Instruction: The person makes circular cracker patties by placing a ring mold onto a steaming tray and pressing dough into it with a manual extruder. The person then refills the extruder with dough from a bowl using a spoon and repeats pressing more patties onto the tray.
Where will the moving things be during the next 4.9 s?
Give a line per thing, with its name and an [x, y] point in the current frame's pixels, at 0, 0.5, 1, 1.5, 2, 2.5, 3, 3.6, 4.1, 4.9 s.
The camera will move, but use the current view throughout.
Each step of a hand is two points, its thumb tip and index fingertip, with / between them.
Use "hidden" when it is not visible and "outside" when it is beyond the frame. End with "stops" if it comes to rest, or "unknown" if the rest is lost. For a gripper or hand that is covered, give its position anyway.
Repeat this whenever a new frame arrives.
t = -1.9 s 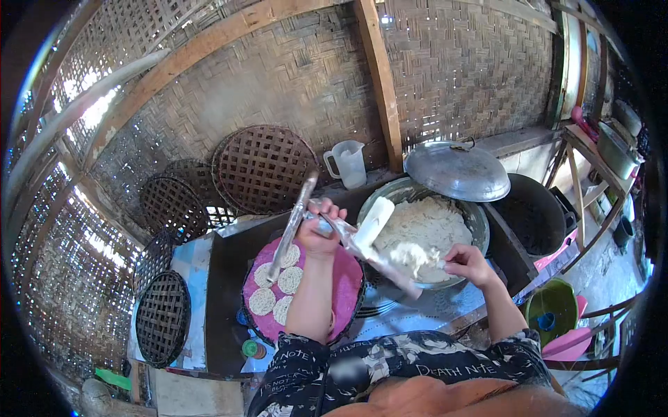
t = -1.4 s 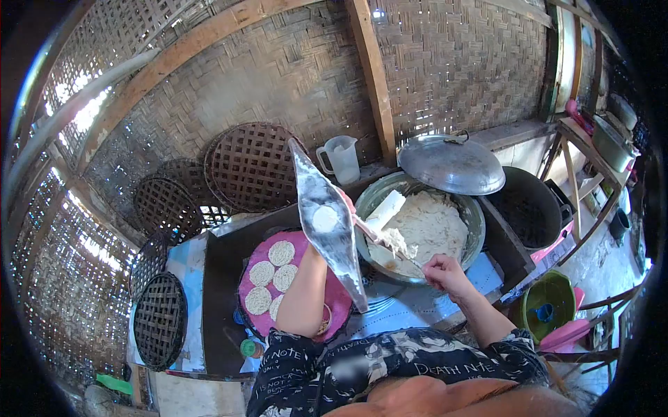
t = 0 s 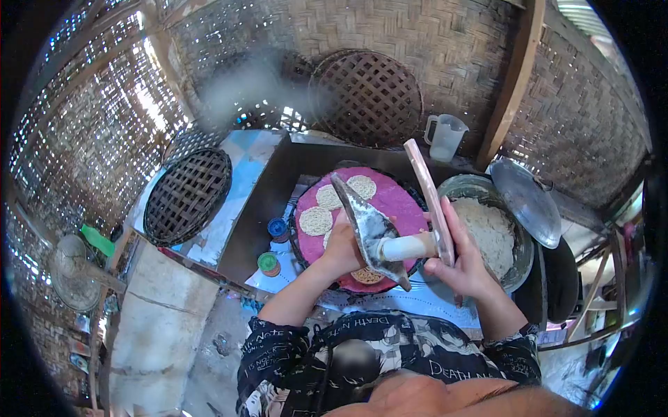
metal extruder barrel with handles: [372, 236] [360, 228] [342, 247] [357, 240] [360, 239] [356, 252] [369, 244] [295, 266] [275, 259] [284, 256]
wooden-handled white plunger: [430, 235] [386, 223] [389, 229] [381, 219] [377, 221] [372, 238] [391, 226] [264, 253] [245, 257] [258, 254]
white ring mold: [367, 271] [367, 271] [367, 271] [367, 271] [367, 271] [367, 271] [367, 271] [368, 266] [368, 262] [384, 235]
left hand: [386, 252]/[390, 224] [376, 244]/[373, 218] [292, 237]/[315, 138] [285, 178]/[323, 159] [293, 184]/[320, 171] [286, 196]/[312, 190] [288, 189]/[334, 173] [294, 232]/[278, 218] [285, 240]/[272, 226] [292, 234]/[281, 221]
right hand: [422, 267]/[444, 202] [382, 266]/[394, 203] [440, 250]/[392, 268] [419, 231]/[403, 255] [412, 238]/[411, 258] [403, 259]/[406, 275] [427, 248]/[410, 238] [384, 249]/[391, 249] [384, 249]/[389, 251] [400, 226]/[406, 228]

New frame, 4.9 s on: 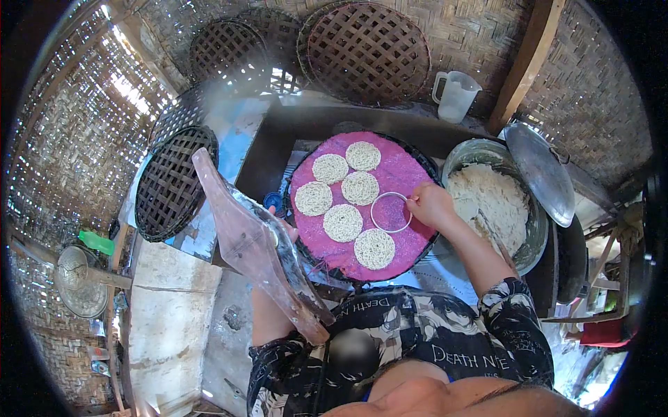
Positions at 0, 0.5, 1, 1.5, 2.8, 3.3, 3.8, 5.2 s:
metal extruder barrel with handles: [280, 245] [341, 192] [407, 202] [386, 196] [408, 201] [323, 218] [241, 259] [258, 256]
wooden-handled white plunger: [250, 246] [377, 178] [429, 181] [395, 179] [415, 184] [297, 204] [221, 256] [234, 249]
white ring mold: [391, 212] [390, 213] [389, 215] [389, 215] [389, 215] [392, 212] [392, 205] [423, 199]
left hand: [286, 221]/[274, 204] [355, 198]/[343, 161] [332, 118]/[363, 109] [308, 119]/[333, 113] [328, 122]/[364, 119] [303, 171]/[289, 155] [239, 230]/[207, 219] [268, 217]/[212, 202]
right hand: [410, 201]/[416, 203] [406, 217]/[376, 242] [455, 189]/[443, 224] [422, 191]/[424, 222] [450, 203]/[446, 206] [412, 198]/[418, 198] [413, 192]/[418, 194] [440, 186]/[446, 186]

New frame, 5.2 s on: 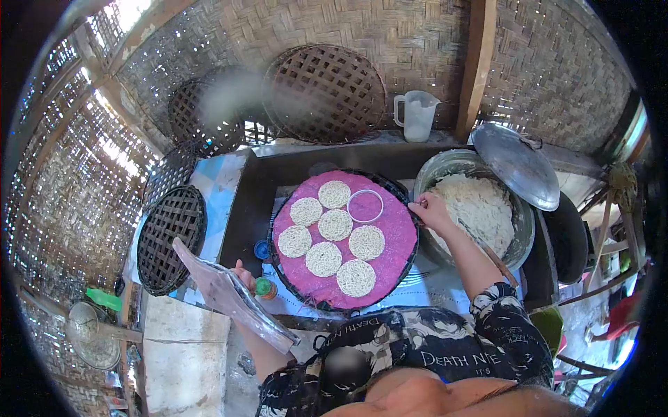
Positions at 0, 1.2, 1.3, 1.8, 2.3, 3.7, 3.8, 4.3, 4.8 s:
metal extruder barrel with handles: [244, 296] [258, 299] [266, 301] [439, 231] [424, 224] [348, 245] [355, 245] [421, 254] [401, 237]
wooden-handled white plunger: [223, 292] [238, 294] [244, 294] [469, 207] [547, 226] [404, 258] [402, 259] [408, 267] [413, 276]
wooden-handled spoon: [491, 255] [491, 255] [491, 255] [491, 255] [491, 255] [471, 250] [481, 253] [491, 251] [468, 274]
round steaming tray with pink cloth: [344, 241] [360, 217] stops
left hand: [248, 263]/[200, 255] [241, 274]/[236, 264] [237, 257]/[230, 249] [435, 225]/[431, 220] [437, 239]/[442, 209] [384, 252]/[377, 238] [381, 251]/[378, 236] [430, 259]/[421, 226] [404, 235]/[408, 220]
right hand: [410, 207]/[417, 205] [409, 271]/[409, 267] [412, 277]/[413, 273] [454, 220]/[486, 176] [581, 215]/[601, 201] [479, 254]/[481, 248] [490, 252]/[492, 249] [519, 249]/[512, 237] [483, 264]/[483, 259]

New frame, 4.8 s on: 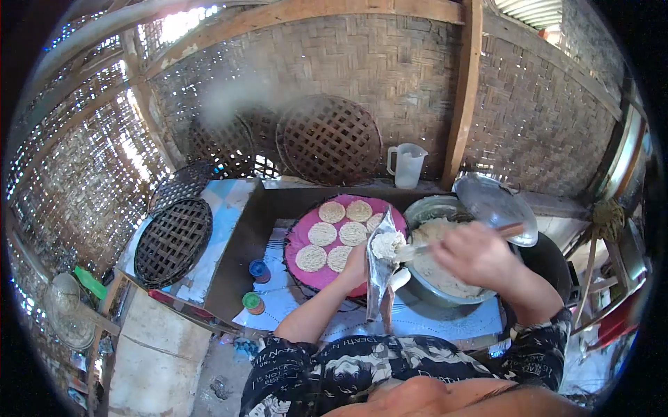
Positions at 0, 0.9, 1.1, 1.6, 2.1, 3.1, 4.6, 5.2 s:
metal extruder barrel with handles: [383, 253] [384, 245] [379, 242] [404, 254] [399, 248] [394, 229] [370, 262] [366, 264]
wooden-handled white plunger: [392, 288] [397, 284] [396, 280] [410, 284] [407, 281] [414, 268] [427, 237] [411, 236]
wooden-handled spoon: [428, 248] [463, 214] [452, 234] [472, 228] [460, 229] [447, 245] hidden [477, 281]
left hand: [386, 252]/[390, 240] [384, 233]/[395, 230] [377, 225]/[394, 227] [404, 249]/[408, 240] [407, 245]/[412, 236] [391, 219]/[404, 217] [377, 283]/[382, 246] [374, 279]/[373, 254]
right hand: [445, 253]/[444, 247] [479, 224]/[484, 214] [471, 239]/[476, 228] [444, 244]/[445, 240] [475, 232]/[477, 222] [458, 256]/[464, 252] [456, 227]/[415, 232] [428, 224]/[403, 227]

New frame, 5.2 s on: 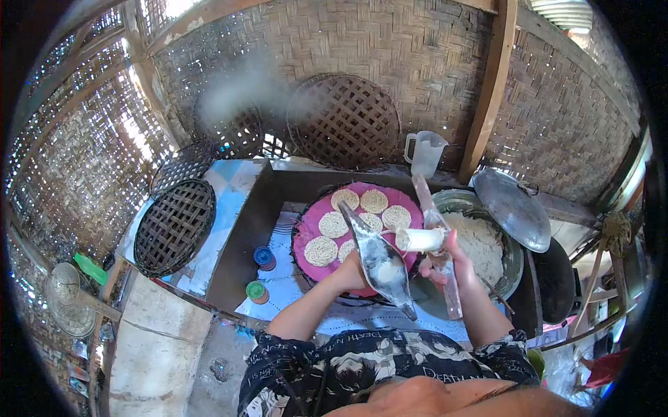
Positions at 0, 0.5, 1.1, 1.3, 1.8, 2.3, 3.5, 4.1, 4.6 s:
metal extruder barrel with handles: [382, 266] [380, 249] [381, 221] [386, 221] [403, 231] [389, 223] [405, 226] [300, 258] [285, 270]
wooden-handled white plunger: [434, 241] [407, 236] [417, 207] [426, 201] [422, 212] [403, 209] [419, 214] [276, 250] [261, 263]
left hand: [389, 282]/[390, 255] [393, 273]/[389, 240] [334, 182]/[361, 136] [352, 185]/[374, 118] [343, 172]/[367, 171] [327, 166]/[347, 170] [360, 172]/[379, 176] [285, 242]/[291, 242] [271, 249]/[278, 248]
right hand: [454, 231]/[425, 229] [407, 286]/[413, 238] [455, 234]/[412, 251] [467, 225]/[417, 263] [449, 220]/[435, 248] [426, 220]/[420, 239] [449, 227]/[438, 238] [406, 236]/[412, 237] [407, 235]/[412, 237]

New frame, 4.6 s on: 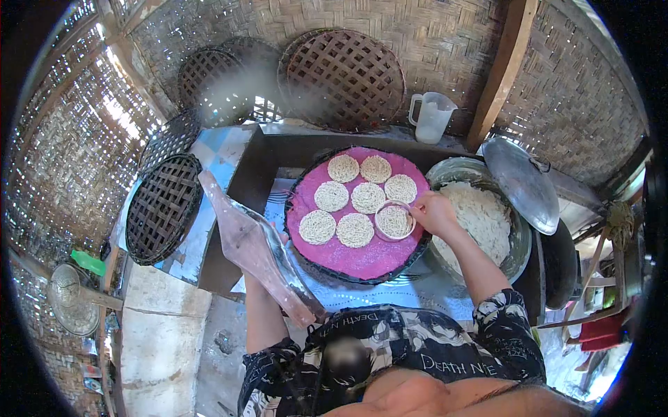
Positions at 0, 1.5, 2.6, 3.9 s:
metal extruder barrel with handles: [278, 252] [392, 245] [384, 252] [377, 217]
wooden-handled white plunger: [250, 246] [407, 229] [393, 244] [527, 261]
white ring mold: [396, 220] [383, 255] stops
left hand: [261, 231]/[269, 228] [310, 170]/[340, 166] [305, 188]/[329, 199] [376, 231]/[376, 210]
right hand: [413, 211]/[418, 212] [437, 235]/[427, 263] [424, 253]/[433, 272] [555, 223]/[568, 183]

